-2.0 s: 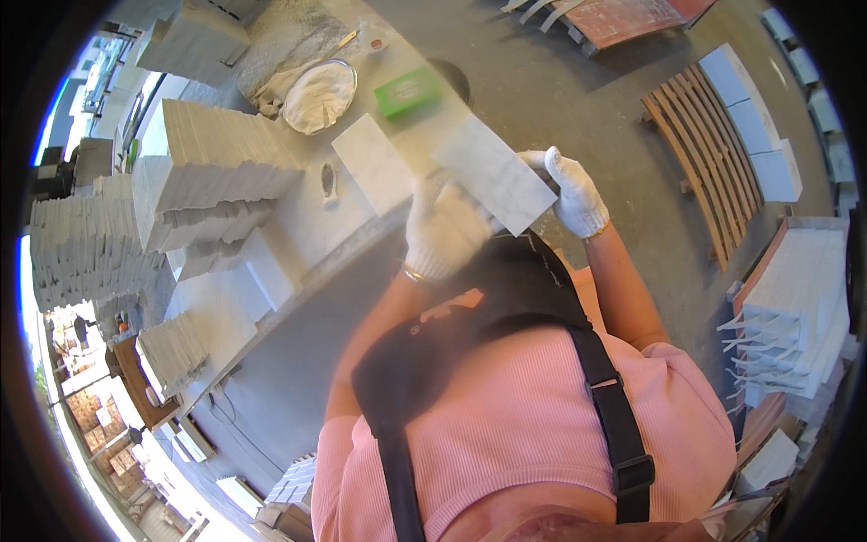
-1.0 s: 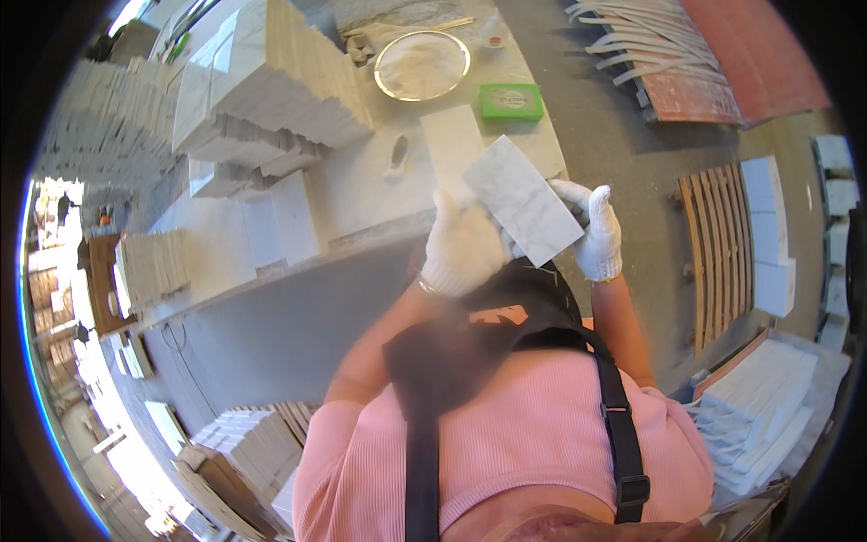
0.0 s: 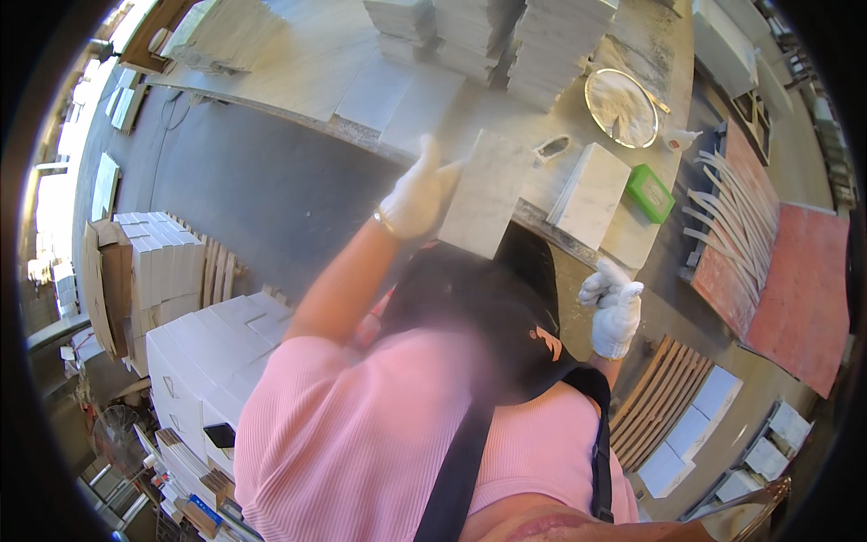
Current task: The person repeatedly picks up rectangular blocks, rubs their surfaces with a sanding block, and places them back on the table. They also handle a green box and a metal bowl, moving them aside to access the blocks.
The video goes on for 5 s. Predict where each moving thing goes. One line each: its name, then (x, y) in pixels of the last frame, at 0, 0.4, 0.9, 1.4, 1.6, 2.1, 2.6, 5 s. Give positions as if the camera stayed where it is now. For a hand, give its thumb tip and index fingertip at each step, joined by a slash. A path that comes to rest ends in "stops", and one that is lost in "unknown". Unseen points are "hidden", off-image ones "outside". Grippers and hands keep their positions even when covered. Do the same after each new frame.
white marble tile: (485, 194) (426, 161) (338, 89) (323, 84) (331, 86) (324, 85) (319, 79) (319, 79)
white marble tile: (595, 195) (595, 195) (595, 195) (595, 195) (595, 195) (595, 195) (595, 195) (577, 214)
left hand: (430, 131)/(492, 164) (378, 122)/(420, 132) (309, 52)/(332, 66) (306, 93)/(286, 83) (330, 118)/(303, 96) (319, 113)/(285, 91) (532, 208)/(537, 175) (532, 220)/(533, 231)
right hand: (642, 289)/(599, 263) (644, 285)/(602, 262) (646, 286)/(605, 265) (641, 285)/(612, 270) (641, 286)/(614, 270) (640, 291)/(617, 274) (652, 284)/(629, 265) (586, 269)/(577, 260)

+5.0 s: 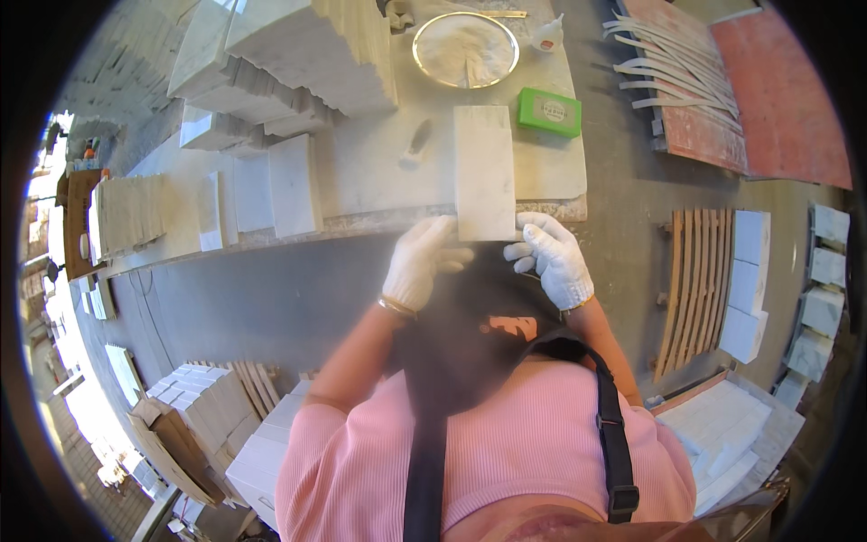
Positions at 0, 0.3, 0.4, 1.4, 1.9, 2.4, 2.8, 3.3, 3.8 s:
white marble tile: (485, 183) (485, 195) (486, 200) (323, 208) (296, 187) (288, 189) stops
white marble tile: (482, 115) (482, 115) (482, 115) (482, 115) (482, 115) (482, 115) (486, 162) (492, 177) (505, 191)
left hand: (444, 217)/(458, 222) (469, 236)/(469, 232) (470, 239)/(470, 231) (305, 224)/(309, 209) (274, 202)/(263, 195) (445, 210)/(437, 189) (452, 213)/(454, 202) (439, 204)/(458, 210) (451, 207)/(472, 202)
right hand: (528, 227)/(517, 221) (512, 244)/(509, 230) (512, 251)/(510, 235) (551, 213)/(546, 209) (553, 218)/(547, 212) (526, 220)/(523, 198) (521, 231)/(517, 204) (532, 202)/(510, 201) (527, 231)/(515, 221)

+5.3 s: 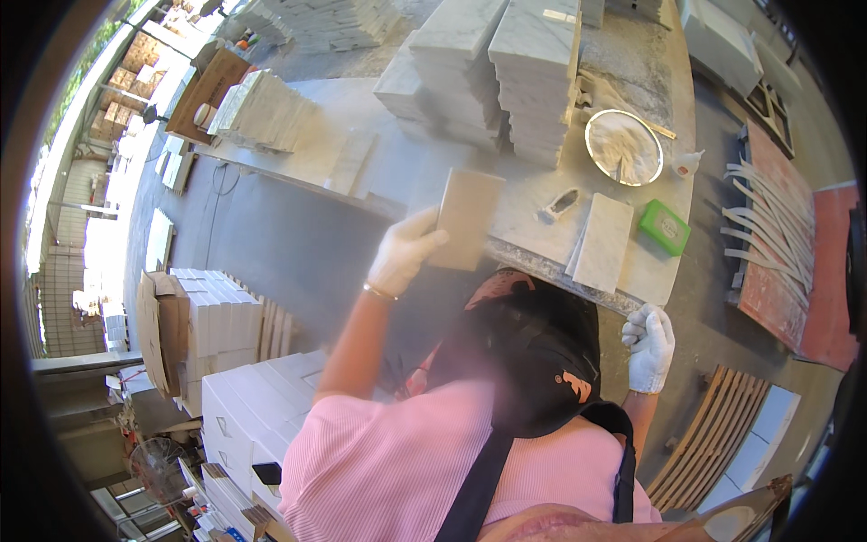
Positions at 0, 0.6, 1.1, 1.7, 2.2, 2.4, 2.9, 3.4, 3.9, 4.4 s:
white marble tile: (465, 220) (512, 246) (539, 277) (534, 273) (437, 181) stops
white marble tile: (604, 243) (604, 243) (604, 243) (604, 243) (604, 243) (604, 243) (604, 243) (614, 253) (609, 269) (606, 268)
left hand: (446, 235)/(448, 210) (485, 262)/(492, 235) (512, 293)/(523, 260) (504, 281)/(514, 253) (414, 178)/(421, 171) (413, 178)/(409, 167) (543, 272)/(546, 261) (559, 288)/(565, 281) (551, 291)/(553, 289) (550, 275)/(562, 292)
right hand: (655, 314)/(645, 307) (654, 318)/(646, 311) (646, 321)/(637, 312) (645, 320)/(636, 311) (644, 317)/(635, 310) (641, 319)/(632, 311) (616, 304)/(614, 292) (610, 305)/(601, 298) (610, 311)/(603, 308) (666, 240)/(666, 231)

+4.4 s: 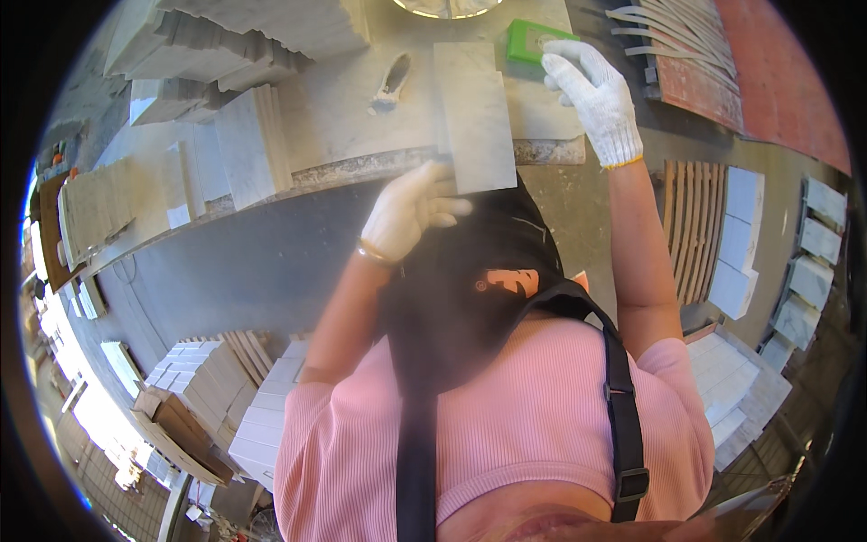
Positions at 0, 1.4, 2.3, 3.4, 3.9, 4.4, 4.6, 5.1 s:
flat metal scraper blade: hidden outside (479, 2) (490, 29) (494, 114) (493, 109) (493, 112) (490, 121)
left hand: (427, 162)/(453, 169) (461, 173)/(474, 170) (469, 180)/(478, 180) stops
right hand: (550, 61)/(547, 51) (508, 1)/outside (506, 17)/(502, 10) (526, 49)/(519, 39) (522, 130)/(515, 115) (519, 136)/(507, 110) (512, 138)/(497, 109) (519, 144)/(499, 118)

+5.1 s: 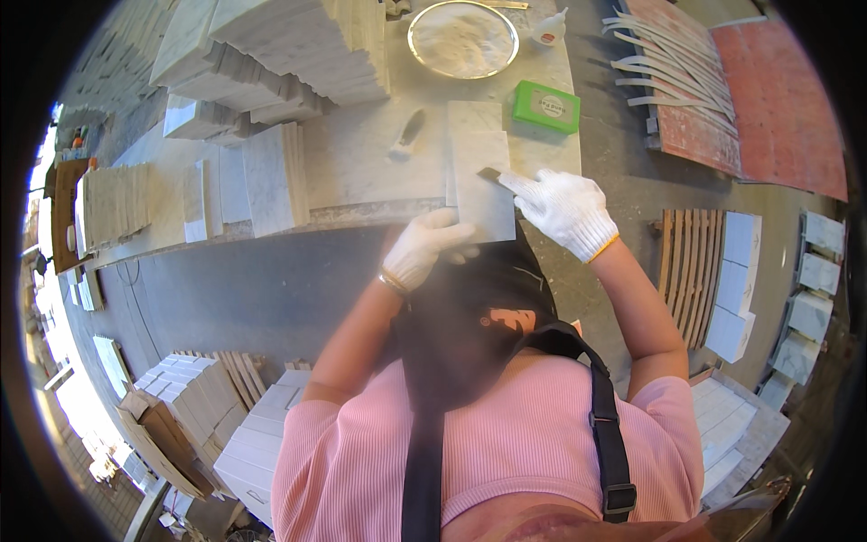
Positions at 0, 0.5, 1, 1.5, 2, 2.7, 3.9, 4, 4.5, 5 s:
flat metal scraper blade: (494, 178) (512, 116) (489, 69) stops
small white glue bottle: (549, 30) (549, 30) (549, 30) (553, 31) (533, 175) (521, 180) (518, 176) (531, 164) (568, 46) (544, 41)
right hand: (520, 199)/(503, 174) (537, 147)/(531, 118) (496, 69)/(501, 66) (545, 33)/(548, 22) (534, 189)/(533, 158) (519, 197)/(522, 172) (525, 189)/(523, 167) (536, 177)/(533, 154) (563, 58)/(569, 44) (566, 50)/(575, 41)

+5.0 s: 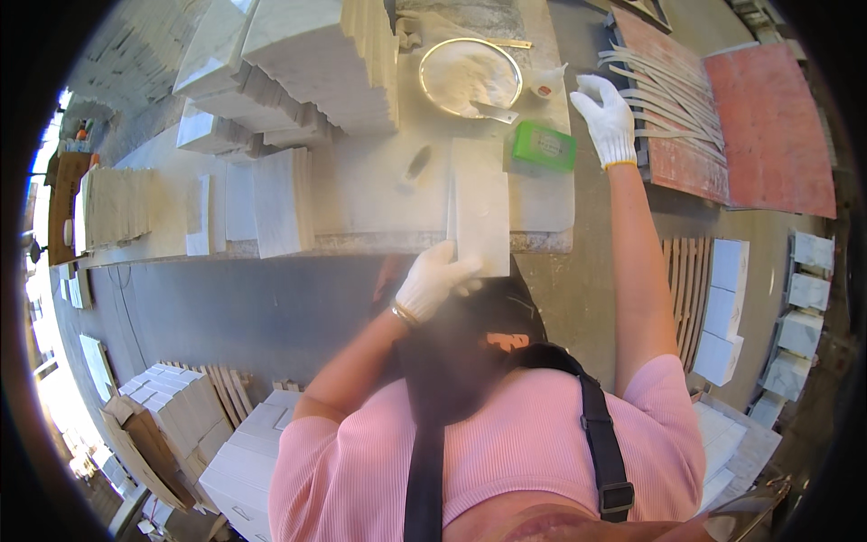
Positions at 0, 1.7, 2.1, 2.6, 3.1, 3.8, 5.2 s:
white marble tile: (482, 224) (455, 89) (455, 74) (469, 211) (473, 228) stops
flat metal scraper blade: (494, 112) (499, 72) (514, 88) (528, 168) (502, 192) (490, 195) (483, 198)
left hand: (477, 259)/(476, 259) (454, 124)/(439, 132) (450, 110)/(436, 108) (446, 236)/(453, 238) (458, 249)/(462, 258) stops
right hand: (566, 90)/(574, 80) (524, 82)/(522, 70) (533, 97)/(534, 88) (553, 187)/(558, 165) (519, 215)/(516, 194) (509, 218)/(489, 186) (504, 215)/(480, 187)

